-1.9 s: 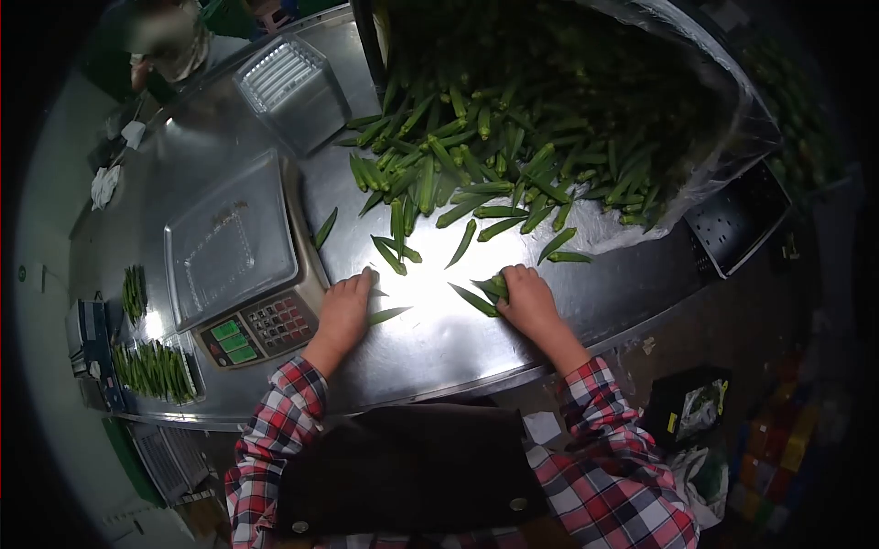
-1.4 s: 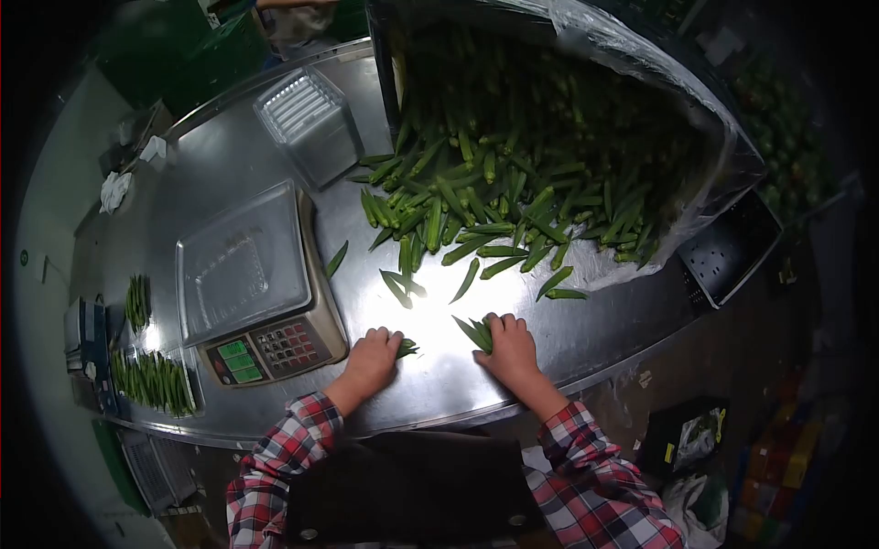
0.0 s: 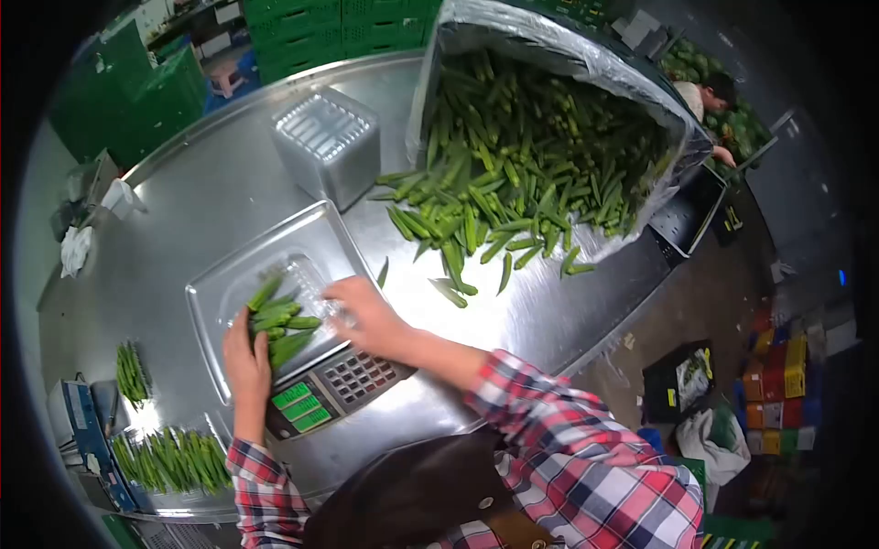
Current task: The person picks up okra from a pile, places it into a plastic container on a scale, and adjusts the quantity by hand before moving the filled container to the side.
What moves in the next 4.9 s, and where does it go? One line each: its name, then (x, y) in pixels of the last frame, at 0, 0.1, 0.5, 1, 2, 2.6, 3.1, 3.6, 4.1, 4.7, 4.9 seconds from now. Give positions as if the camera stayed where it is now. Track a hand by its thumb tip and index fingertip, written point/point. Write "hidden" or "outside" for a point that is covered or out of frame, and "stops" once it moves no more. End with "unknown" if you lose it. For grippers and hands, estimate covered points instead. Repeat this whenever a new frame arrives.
small bunch of okra: (452, 291) (447, 290) (453, 283) (456, 341) (472, 337) (291, 291) (259, 301) hidden hidden hidden hidden
handful of okra: hidden hidden hidden hidden (553, 272) (521, 286) (323, 294) (271, 303) hidden hidden hidden
small bunch of okra: hidden hidden hidden hidden hidden hidden hidden hidden (395, 221) (389, 252) (366, 209)
left hand: (261, 336)/(245, 313) (259, 334)/(243, 308) (425, 354)/(422, 324) (469, 344)/(452, 325) (470, 354)/(468, 333) (296, 322)/(280, 280) (224, 335)/(210, 314) (264, 342)/(255, 318) (280, 332)/(260, 299) (277, 358)/(231, 321) (259, 381)/(221, 360)
right hand: (332, 324)/(327, 294) (437, 299)/(446, 279) (463, 307)/(471, 294) (521, 324)/(519, 319) (563, 278)/(562, 257) (531, 296)/(524, 274) (337, 312)/(304, 276) (380, 245)/(370, 231) (403, 231)/(407, 222) (402, 255)/(392, 242) (370, 218)/(363, 196)

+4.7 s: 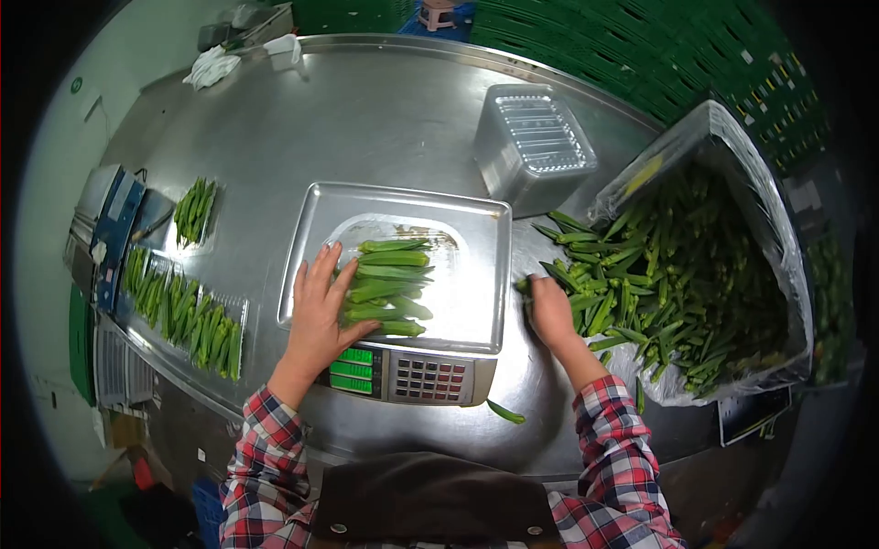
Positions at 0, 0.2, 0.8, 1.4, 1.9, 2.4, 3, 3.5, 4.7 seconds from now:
small bunch of okra: (523, 285) (545, 245) (384, 284) hidden hidden hidden hidden hidden hidden
okra pod: hidden hidden hidden hidden (555, 324) (424, 253) (403, 261) (403, 261) hidden
okra pod: (505, 412) (505, 412) (505, 412) (505, 412) (505, 412) (505, 412) (503, 411) (529, 404) (518, 404)
left hand: (374, 325)/(353, 262) (341, 333)/(315, 290) (281, 361)/(271, 335) (362, 303)/(372, 275) (357, 284)/(358, 275) (314, 294)/(315, 284) (258, 307)/(252, 291) (313, 289)/(298, 268) (228, 252)/(217, 256)
right hand: (536, 299)/(534, 280) (547, 259)/(554, 234) (518, 289)/(528, 283) (542, 373)/(552, 369) (549, 343)/(560, 341) (446, 273)/(447, 252) (510, 419)/(514, 406) (533, 423)/(536, 412) (525, 147)/(528, 143)

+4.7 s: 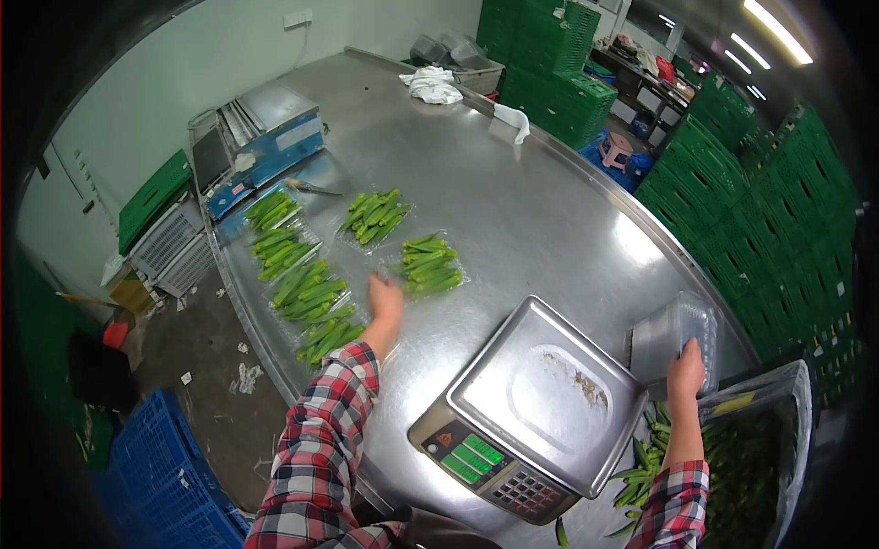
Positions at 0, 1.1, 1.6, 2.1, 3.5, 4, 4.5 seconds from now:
small bunch of okra: hidden hidden hidden hidden outside (583, 428) (563, 390)
handful of okra: hidden hidden hidden hidden (596, 505) (647, 501) (539, 399)
left hand: (392, 280)/(375, 273) (551, 534)/(566, 525) (648, 476)/(653, 451) (643, 510)/(640, 486) outside (560, 431)/(588, 414) (528, 374)/(523, 346)
right hand: (682, 354)/(685, 351) outside (648, 495)/(649, 501) (614, 525)/(635, 513) (593, 531)/(619, 506) (637, 524)/(664, 495) (564, 437)/(566, 389)

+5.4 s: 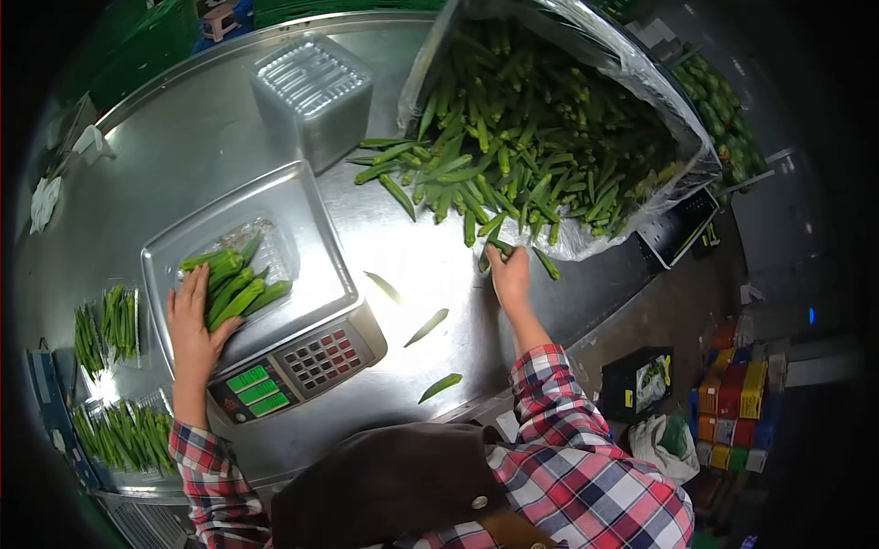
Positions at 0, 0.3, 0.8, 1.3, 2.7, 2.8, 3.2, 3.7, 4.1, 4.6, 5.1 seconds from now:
clear plastic tray: (236, 277) (236, 277) (236, 277) (236, 277) (236, 277) (236, 277) (236, 277) (236, 277) (236, 277) (233, 274) (164, 314)
small bunch of okra: (494, 251) (478, 265) (471, 224) (383, 277) (244, 193) (212, 217) (213, 233) (211, 252) (211, 252) hidden hidden
left hand: (234, 322)/(203, 266) (226, 323)/(192, 266) (221, 336)/(185, 294) (200, 342)/(171, 312) (160, 424)/(150, 406) (162, 428)/(151, 411) (161, 433)/(153, 418) (149, 429)/(142, 412) (143, 418)/(137, 401) (171, 323)/(167, 310) (138, 365)/(134, 348)
right hand: (489, 246)/(503, 254) (473, 278)/(492, 275) (467, 224)/(484, 220) (387, 295)/(399, 276) (257, 204)/(254, 181) (223, 225)/(214, 200) (223, 225)/(219, 217) (316, 123)/(299, 99) (325, 113)/(320, 105) (299, 230)/(310, 235) (174, 271)/(179, 265)

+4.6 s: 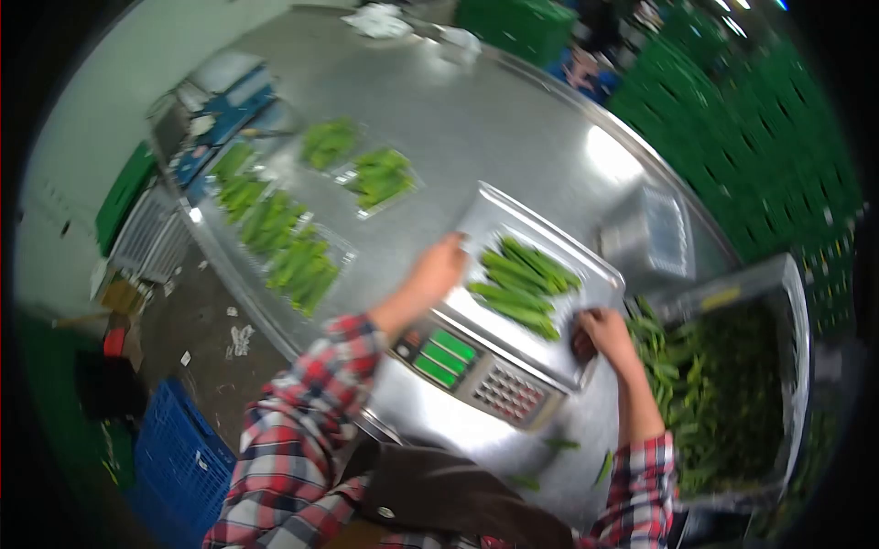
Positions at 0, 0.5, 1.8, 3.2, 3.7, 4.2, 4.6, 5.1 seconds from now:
clear plastic tray: (525, 285) (460, 240) (244, 193) hidden hidden hidden hidden hidden
clear plastic tray: hidden hidden (662, 230) hidden hidden hidden (538, 315) (538, 315)
plastic-lined crate of okra: (728, 391) (728, 391) (728, 391) (741, 388) (726, 398) (728, 372) stops
left hand: (461, 254)/(462, 241) (397, 232)/(400, 217) (206, 229)/(195, 235) (731, 284)/(728, 278) (684, 241)/(692, 229) (722, 286)/(712, 271) (650, 386)/(656, 365) (629, 421)/(633, 411)
right hand: (583, 315)/(581, 323) (529, 247)/(528, 245) (660, 270)/(666, 260) (724, 491)/(725, 491) (730, 478)/(734, 477) (727, 468)/(729, 472) (672, 458)/(682, 450) (638, 454)/(635, 446)

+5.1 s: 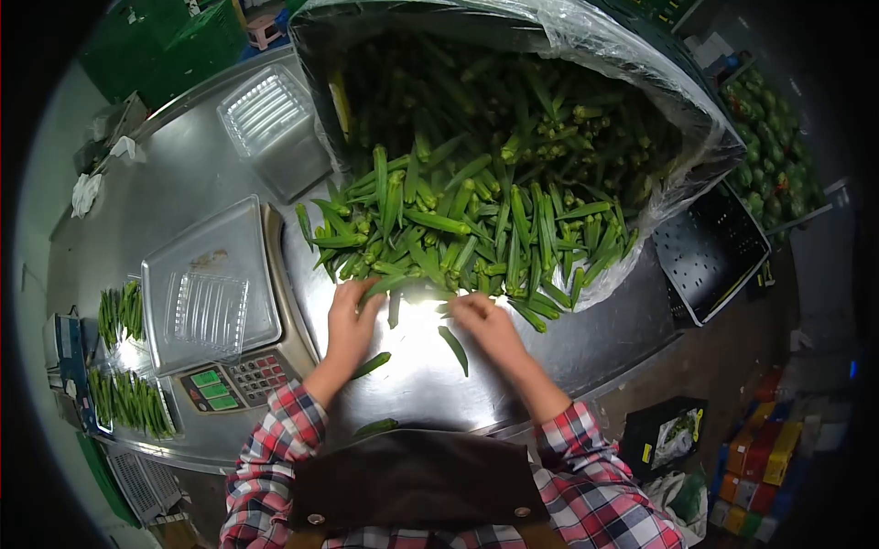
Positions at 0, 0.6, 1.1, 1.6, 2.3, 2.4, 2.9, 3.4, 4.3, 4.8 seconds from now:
pair of okra pods: hidden hidden hidden (490, 304) (710, 295) (748, 273) hidden hidden hidden hidden
left hand: (381, 300)/(374, 287) (445, 356)/(443, 329) (412, 311)/(418, 298) (398, 325)/(408, 309) (406, 357)/(399, 338) (394, 344)/(385, 326) (412, 306)/(408, 284) (422, 320)/(422, 305) (415, 263)/(406, 229) (425, 327)/(432, 296)
right hand: (456, 312)/(451, 302) (728, 282)/(713, 266) (420, 248)/(409, 233) (477, 306)/(478, 296) (728, 296)/(711, 291) (748, 287)/(736, 282) (485, 275)/(485, 268) (473, 264)/(476, 264) (495, 279)/(527, 246) (465, 335)/(458, 307)

